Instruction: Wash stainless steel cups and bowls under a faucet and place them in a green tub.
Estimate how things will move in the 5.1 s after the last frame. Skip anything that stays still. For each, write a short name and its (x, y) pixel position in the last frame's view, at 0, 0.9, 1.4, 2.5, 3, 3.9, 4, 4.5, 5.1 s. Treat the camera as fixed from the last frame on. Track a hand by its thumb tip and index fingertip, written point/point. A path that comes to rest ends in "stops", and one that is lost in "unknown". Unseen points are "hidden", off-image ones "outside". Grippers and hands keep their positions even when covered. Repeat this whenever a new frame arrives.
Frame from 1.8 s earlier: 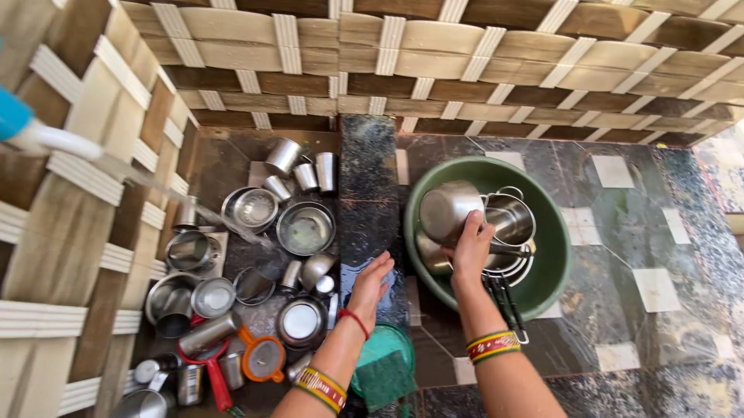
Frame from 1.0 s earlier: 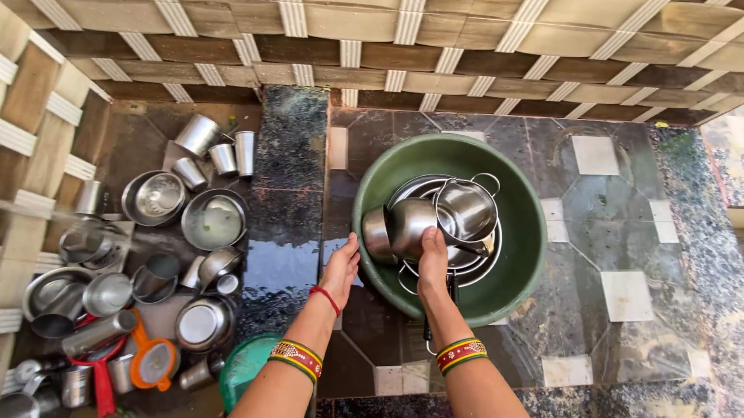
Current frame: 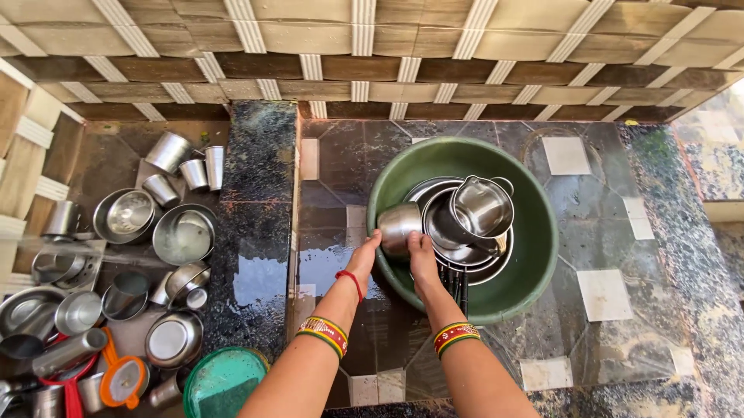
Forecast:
wide flat-bottomed steel bowl: (186, 235) (186, 235) (186, 235) (162, 246) (43, 227) (15, 224) (38, 239) (62, 241) (42, 241)
left hand: (378, 231)/(374, 238) (104, 347)/(134, 316) (83, 299)/(112, 285) (102, 251)/(120, 248) (30, 230)/(62, 218) outside/(7, 219) outside/(9, 218) outside/(26, 220) outside/(7, 234)
right hand: (415, 231)/(409, 234) (148, 322)/(151, 314) (88, 301)/(103, 295) (150, 253)/(162, 240) (23, 282)/(16, 277) outside outside/(44, 267) (64, 283)/(27, 241) (53, 293)/(36, 282)

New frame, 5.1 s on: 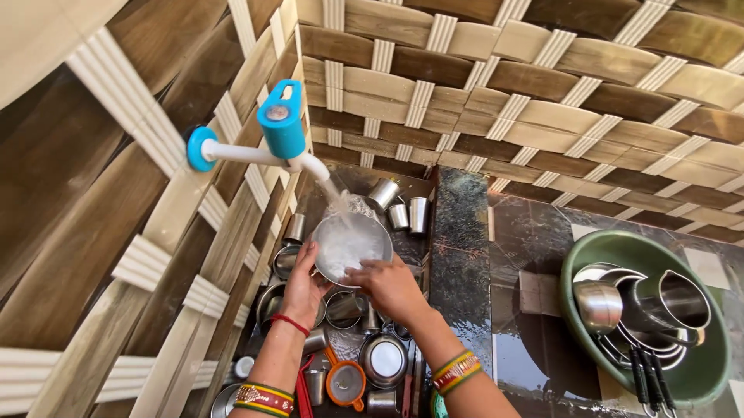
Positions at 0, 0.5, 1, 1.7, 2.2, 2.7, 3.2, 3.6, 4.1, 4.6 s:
wide flat-bottomed steel bowl: (352, 248) (361, 260) (357, 253) (360, 273) (363, 287) (391, 237) (358, 251) (366, 268) (349, 260) (422, 316)
wide steel bowl: (341, 234) (341, 234) (341, 234) (355, 273) (363, 258) (348, 253) (354, 261) (367, 270) (347, 266) (427, 318)
left hand: (310, 247)/(313, 236) (313, 256)/(327, 251) (338, 261)/(345, 262) (349, 274)/(349, 273) (371, 263)/(369, 256) (360, 251)/(361, 243) (337, 259)/(331, 231) (346, 254)/(361, 226) (323, 250)/(328, 246) (399, 296)/(392, 278)
right hand: (356, 293)/(344, 280) (370, 303)/(356, 292) (376, 291)/(370, 287) (383, 301)/(381, 276) (376, 314)/(382, 279) (376, 288)/(376, 279) (374, 296)/(357, 281) (389, 273)/(366, 253) (363, 296)/(368, 282) (445, 306)/(438, 313)

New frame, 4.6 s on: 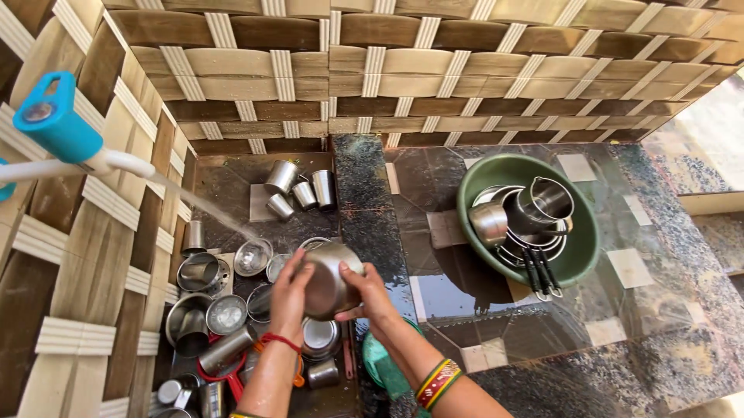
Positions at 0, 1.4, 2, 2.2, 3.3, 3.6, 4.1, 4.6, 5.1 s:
wide flat-bottomed steel bowl: (327, 279) (517, 228) (534, 229) stops
wide steel bowl: (327, 279) (518, 228) (534, 229) stops
round rimmed steel bowl: hidden (337, 269) (337, 269) (337, 269) (328, 273) (310, 258) (280, 232) (279, 221) (261, 232)
steel tumbler: (193, 332) (193, 332) (193, 332) (193, 332) (193, 332) (193, 332) (193, 332) (193, 332) (195, 312)
left hand: (306, 267)/(299, 252) (522, 251)/(507, 239) (475, 271)/(469, 261) (425, 290)/(424, 278) (277, 279)/(285, 271) (273, 276)/(281, 269) (270, 264)/(269, 262) (267, 226)/(265, 220) (246, 227)/(255, 225)
right hand: (345, 263)/(347, 271) (530, 230)/(531, 226) (502, 268)/(499, 257) (444, 283)/(436, 275) (314, 264)/(317, 264) (294, 273)/(303, 266) (295, 263)/(289, 258) (294, 252)/(281, 247) (287, 250)/(266, 249)

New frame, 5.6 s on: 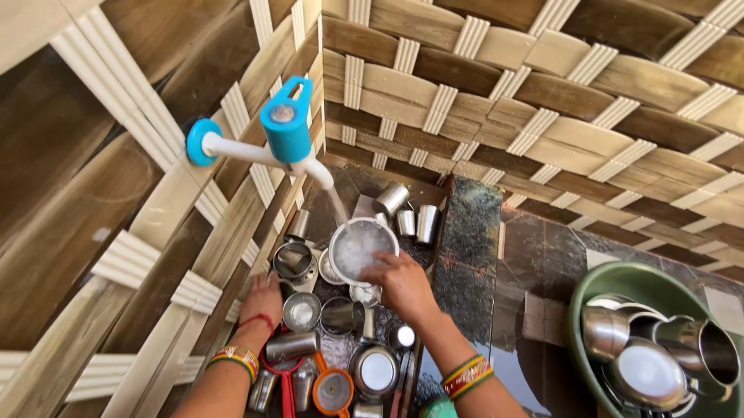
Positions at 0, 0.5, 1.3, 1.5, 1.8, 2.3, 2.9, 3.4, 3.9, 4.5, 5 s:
round rimmed steel bowl: (363, 251) (353, 249) (366, 248) (368, 248) (361, 250) (355, 253) (373, 300) (401, 353) (543, 384) (617, 412) (480, 348)
round rimmed steel bowl: (262, 294) (256, 283) (345, 262) (328, 262) (335, 264) (347, 268) (376, 307) (395, 359) outside (478, 408) (413, 391)
steel tumbler: (272, 285) (276, 270) hidden hidden hidden hidden (303, 312) stops
left hand: (270, 294)/(271, 275) (263, 286)/(255, 272) (348, 242)/(350, 238) (350, 245)/(347, 243) (345, 260)/(342, 252) (342, 257)/(332, 241) (340, 277)/(355, 276) (366, 316)/(369, 312) (493, 410)/(494, 397) (450, 415)/(468, 391) (392, 348)/(396, 328)
right hand: (383, 281)/(359, 278) (378, 286)/(356, 276) (371, 288)/(361, 274) (359, 284)/(350, 270) (361, 287)/(354, 277) (360, 293)/(354, 284) (406, 270)/(399, 271) (439, 338)/(421, 337) (553, 406)/(549, 381) outside/(628, 409) (510, 334)/(493, 318)

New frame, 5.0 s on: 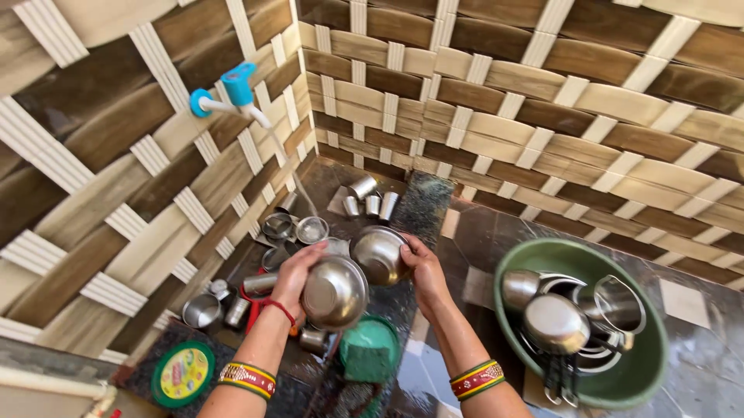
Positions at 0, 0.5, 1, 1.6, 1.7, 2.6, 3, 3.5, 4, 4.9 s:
round rimmed steel bowl: (380, 255) (296, 183) (309, 196) (309, 203) (308, 201) (305, 173) (304, 168) (304, 163) (301, 190) (340, 259)
round rimmed steel bowl: (334, 291) (290, 238) (296, 241) (315, 258) (312, 256) (257, 131) (257, 136) (260, 139) (253, 152) (330, 267)
blue faucet handle: (238, 75) (238, 75) (238, 75) (238, 75) (238, 75) (238, 75) (250, 79) (260, 87) (252, 77) (252, 77)
left hand: (316, 252)/(326, 245) (290, 193)/(302, 200) (293, 198)/(307, 200) (305, 213)/(306, 211) (305, 220)/(303, 209) (249, 77)/(228, 56) (263, 84)/(254, 73) (272, 94)/(269, 80) (239, 111)/(209, 104) (301, 215)/(314, 243)
right hand: (402, 245)/(393, 236) (304, 204)/(300, 180) (310, 209)/(311, 190) (313, 227)/(316, 219) (323, 221)/(313, 216) (303, 201)/(313, 193) (304, 196)/(314, 188) (301, 191)/(312, 184) (301, 191)/(328, 195) (340, 245)/(347, 245)

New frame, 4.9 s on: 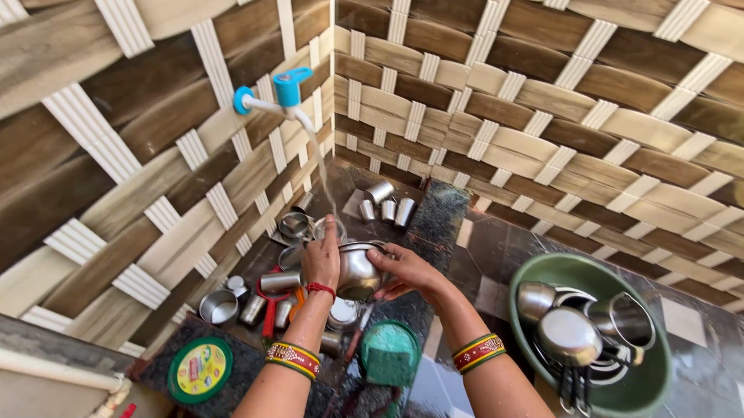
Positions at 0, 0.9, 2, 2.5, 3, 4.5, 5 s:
round rimmed steel bowl: (367, 265) (547, 327) (554, 335) stops
round rimmed steel bowl: (358, 272) (547, 327) (554, 335) stops
large steel mug: (219, 307) (219, 307) (219, 307) (219, 307) (223, 299) (326, 217) (324, 212)
left hand: (330, 219)/(338, 247) (545, 338)/(530, 326) (381, 315)/(389, 317) (296, 304)/(304, 306) (238, 322)/(239, 321) (310, 213)/(338, 227) (311, 203)/(332, 213)
right hand: (372, 251)/(374, 251) (564, 322)/(547, 334) (477, 315)/(476, 311) (338, 277)/(335, 278) (337, 231)/(335, 224) (310, 249)/(316, 229) (303, 232)/(317, 231)

